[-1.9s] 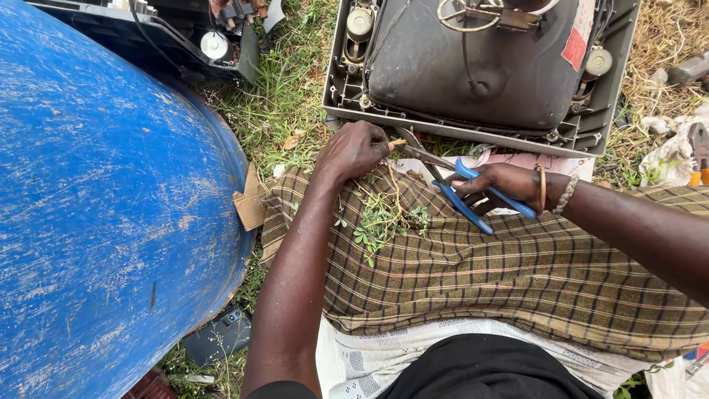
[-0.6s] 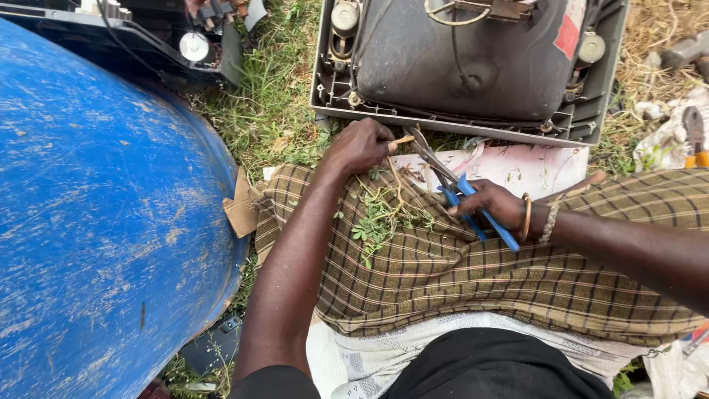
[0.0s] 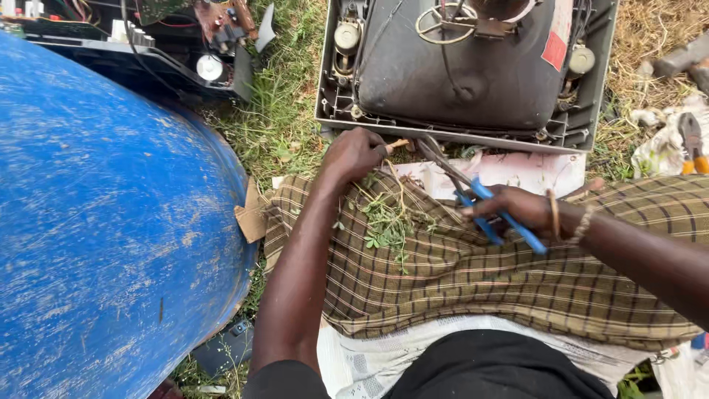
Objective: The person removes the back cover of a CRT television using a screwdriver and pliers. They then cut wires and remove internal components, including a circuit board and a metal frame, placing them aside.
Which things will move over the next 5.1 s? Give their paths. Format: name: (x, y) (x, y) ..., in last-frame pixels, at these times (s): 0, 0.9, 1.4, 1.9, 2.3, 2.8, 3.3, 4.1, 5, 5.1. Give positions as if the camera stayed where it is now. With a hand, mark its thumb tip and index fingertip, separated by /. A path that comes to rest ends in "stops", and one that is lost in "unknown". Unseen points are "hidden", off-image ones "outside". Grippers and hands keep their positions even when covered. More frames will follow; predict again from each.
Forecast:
blue-handled metal snips: (470, 191) (659, 203) outside (697, 153) (597, 99) (563, 19) (580, 57) (538, 204) (488, 184) (472, 176)
small square circuit board: hidden hidden hidden outside outside outside outside hidden (357, 93) (360, 109)
left hand: (388, 157)/(387, 156) (372, 100)/(371, 94) (483, 223)/(474, 211) (514, 27)/outside outside outside outside outside (376, 95)/(338, 79) (389, 116)/(352, 95)
right hand: (472, 220)/(475, 223) (686, 203)/(704, 168) outside unknown

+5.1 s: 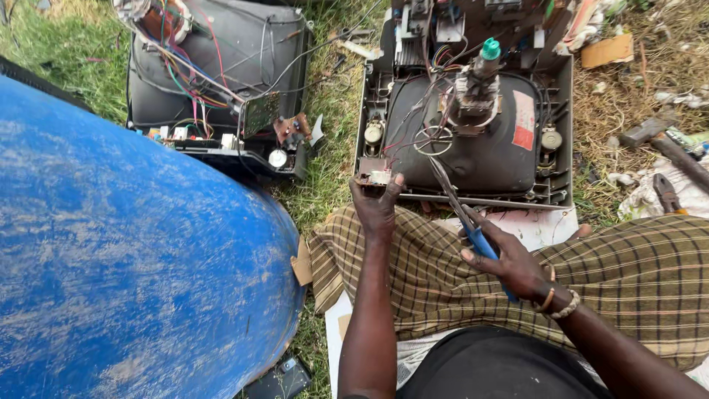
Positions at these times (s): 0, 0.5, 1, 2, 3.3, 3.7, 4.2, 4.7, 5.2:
blue-handled metal snips: (469, 225) (447, 222) (446, 214) (442, 219) (491, 239) (609, 177) (543, 132) (528, 115) (474, 137)
small square circuit board: (374, 175) (362, 189) (370, 189) (381, 200) hidden hidden hidden hidden hidden
coiled wire loop with leads: (433, 140) (433, 140) (433, 140) (433, 140) (433, 140) (403, 153) (399, 167) stops
left hand: (397, 181)/(370, 168) (404, 195)/(372, 176) (411, 197)/(377, 173) (416, 208)/(380, 188) (392, 230)/(385, 213) (414, 151)/(411, 142) (411, 164)/(403, 155) stops
right hand: (465, 261)/(474, 215) (445, 259)/(450, 205) (454, 249)/(461, 206) (443, 252)/(455, 215) (486, 266)/(479, 253) (570, 206)/(561, 161) (499, 179)/(494, 120) (506, 155)/(487, 114) (500, 173)/(514, 103)

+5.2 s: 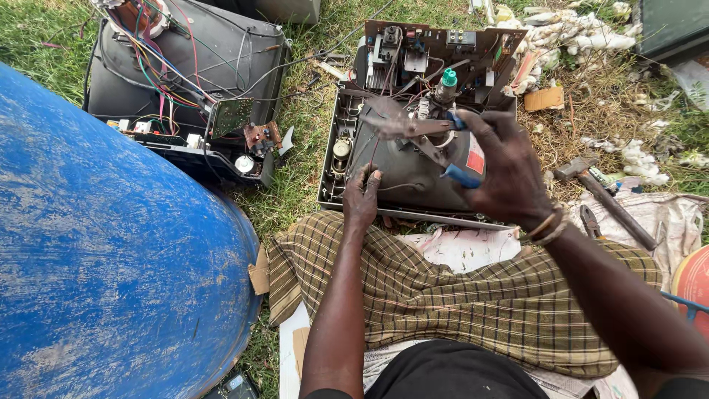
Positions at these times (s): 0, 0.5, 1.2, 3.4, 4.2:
blue-handled metal snips: (432, 142) (465, 142) (481, 96) (466, 163) (462, 126)
coiled wire loop with leads: (366, 177) (367, 180) (371, 173) (367, 143) (376, 162)
left hand: (380, 171)/(374, 166) (380, 171)/(376, 166) (382, 173)/(377, 166) (264, 277)/(238, 231) (382, 172)/(365, 165)
right hand: (454, 176)/(466, 115) (490, 160)/(495, 108) (496, 143)/(502, 99) (494, 186)/(509, 127) (488, 158)/(501, 97)

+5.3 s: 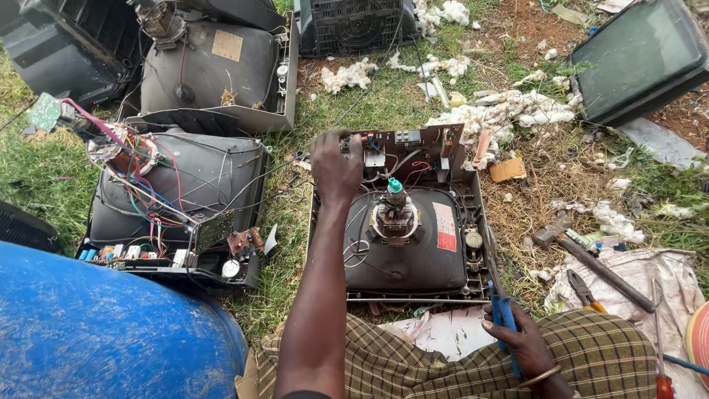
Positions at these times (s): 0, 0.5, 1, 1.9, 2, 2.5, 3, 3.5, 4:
blue-handled metal snips: (500, 305) (467, 220) (449, 175) (412, 147) (410, 148) (408, 146) (407, 126) (417, 134) (419, 134)
left hand: (356, 137)/(347, 133) (349, 182)/(351, 179) (340, 258)/(339, 251) (368, 242)/(360, 229) stops
right hand: (488, 327)/(489, 310) (469, 257)/(482, 231) (442, 205)/(457, 187) (424, 169)/(440, 136) (424, 172)/(440, 137) (434, 163)/(422, 124) (432, 143)/(413, 101) (440, 154)/(435, 131) (444, 152)/(440, 134)

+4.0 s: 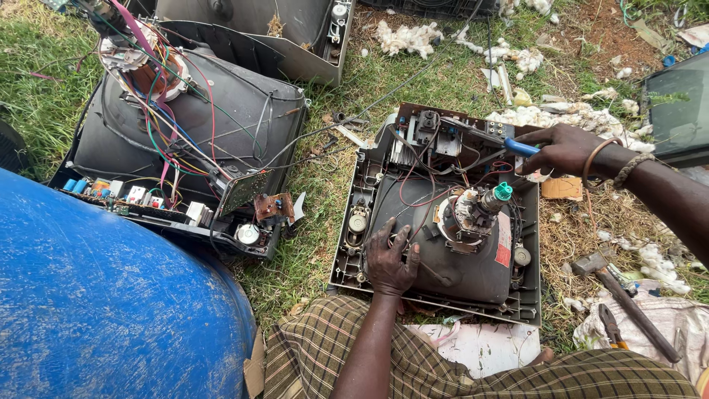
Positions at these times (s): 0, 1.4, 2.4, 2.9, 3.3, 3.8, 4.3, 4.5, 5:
blue-handled metal snips: (498, 140) (490, 139) (503, 154) (483, 153) (480, 155) (485, 167) (470, 173) (475, 175) (471, 164)
coiled wire loop with leads: (408, 263) (408, 263) (408, 263) (409, 270) (394, 263) (402, 271) (394, 269) (389, 268) (387, 270)
left hand: (417, 244)/(407, 227) (413, 243)/(403, 226) (400, 180)/(395, 198) (426, 197)/(422, 192) (422, 196)/(421, 192) (414, 194)/(408, 189) (421, 199)/(408, 191) (411, 199)/(405, 196) (408, 204)/(405, 202)
right hand: (525, 171)/(520, 146) (528, 162)/(522, 134) (528, 188)/(537, 146) (504, 185)/(512, 141) (510, 185)/(506, 153) (513, 195)/(504, 157) (492, 196)/(487, 170) (496, 199)/(501, 172) (498, 191)/(500, 153)

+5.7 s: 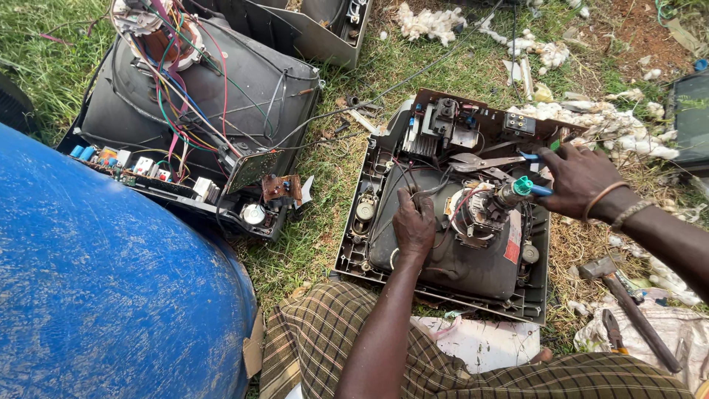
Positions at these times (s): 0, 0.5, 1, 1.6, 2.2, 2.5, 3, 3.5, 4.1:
blue-handled metal snips: (504, 168) (580, 323) (538, 329) (536, 328) (527, 197) (525, 201) (546, 218) (538, 197) (531, 198)
open CRT television with red label: (448, 226) (448, 226) (456, 225) (460, 225) (461, 228) stops
coiled wire loop with leads: (397, 258) (412, 235) stops
large brown circuit board: (487, 127) (487, 127) (494, 136) (491, 134) (494, 129) (494, 129) (498, 129) stops
left hand: (423, 198)/(416, 193) (396, 140)/(366, 124) (479, 129)/(481, 115) (462, 109)/(465, 106) (464, 106)/(467, 107) (466, 107)/(471, 106) (475, 112)/(480, 107) stops
right hand: (535, 198)/(543, 153) (574, 340)/(561, 321) (529, 343)/(519, 336) (527, 348)/(517, 338) (514, 222)/(530, 220) (511, 226)/(534, 218) (546, 251)/(576, 229) (534, 222)/(553, 234) (527, 225)/(552, 237)

